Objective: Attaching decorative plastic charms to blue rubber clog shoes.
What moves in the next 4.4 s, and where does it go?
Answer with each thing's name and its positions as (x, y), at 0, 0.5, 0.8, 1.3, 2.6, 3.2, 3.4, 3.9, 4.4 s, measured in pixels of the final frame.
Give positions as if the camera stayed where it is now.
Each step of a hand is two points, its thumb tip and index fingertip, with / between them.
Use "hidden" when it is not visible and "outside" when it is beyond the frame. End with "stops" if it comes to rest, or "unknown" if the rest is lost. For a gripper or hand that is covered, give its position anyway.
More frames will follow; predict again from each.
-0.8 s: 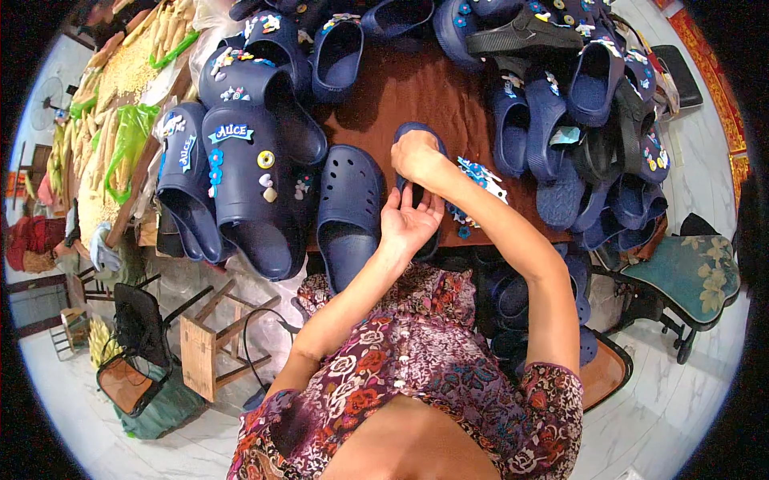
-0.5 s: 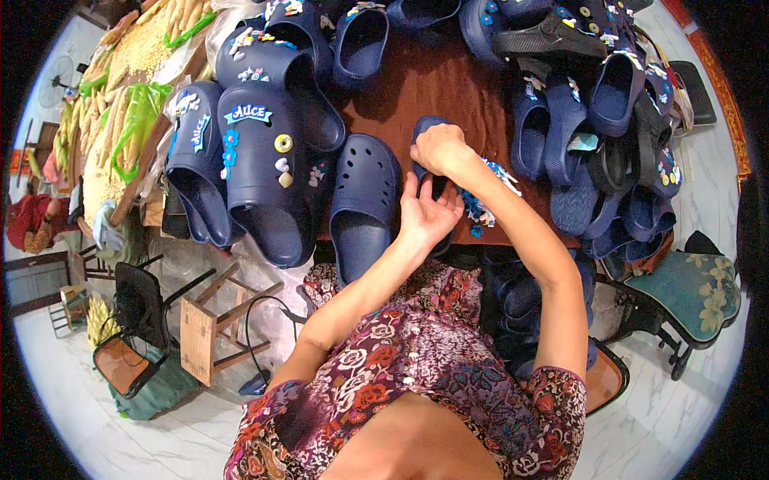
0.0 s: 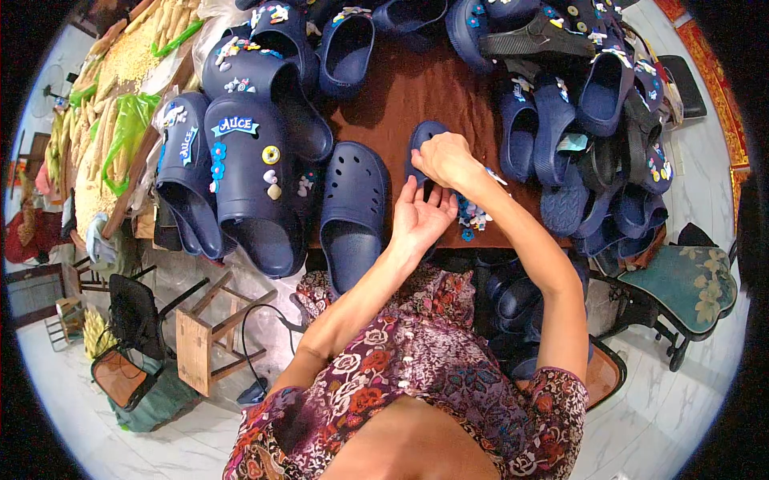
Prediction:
plain navy clog: (429, 181) (430, 181) (432, 182) (432, 183) (578, 320) (549, 347) (551, 355) (563, 350) (563, 350)
left hand: (407, 176)/(423, 172) (402, 171)/(419, 173) (407, 174)/(424, 178) (432, 186)/(436, 176) (484, 296)/(499, 288) (464, 264)/(476, 250) (438, 195)/(439, 171) (355, 77)/(334, 92) (357, 78)/(332, 89)
right hand: (412, 155)/(432, 159) (430, 148)/(433, 155) (480, 152)/(473, 162) (499, 186)/(502, 173) (595, 319)/(606, 301) (571, 329)/(579, 318) (575, 307)/(583, 297) (448, 209)/(460, 185) (452, 204)/(457, 187)

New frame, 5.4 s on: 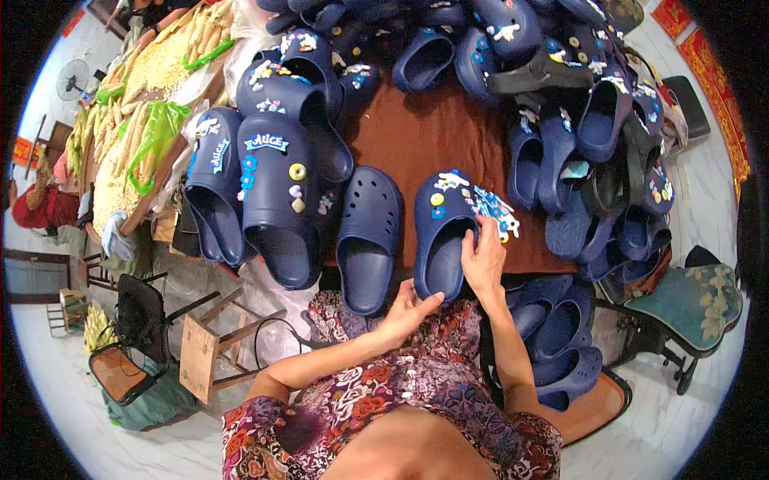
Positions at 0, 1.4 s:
left hand: (439, 294)/(427, 281) (438, 267)/(450, 240)
right hand: (470, 232)/(478, 219) (457, 225)/(460, 231)

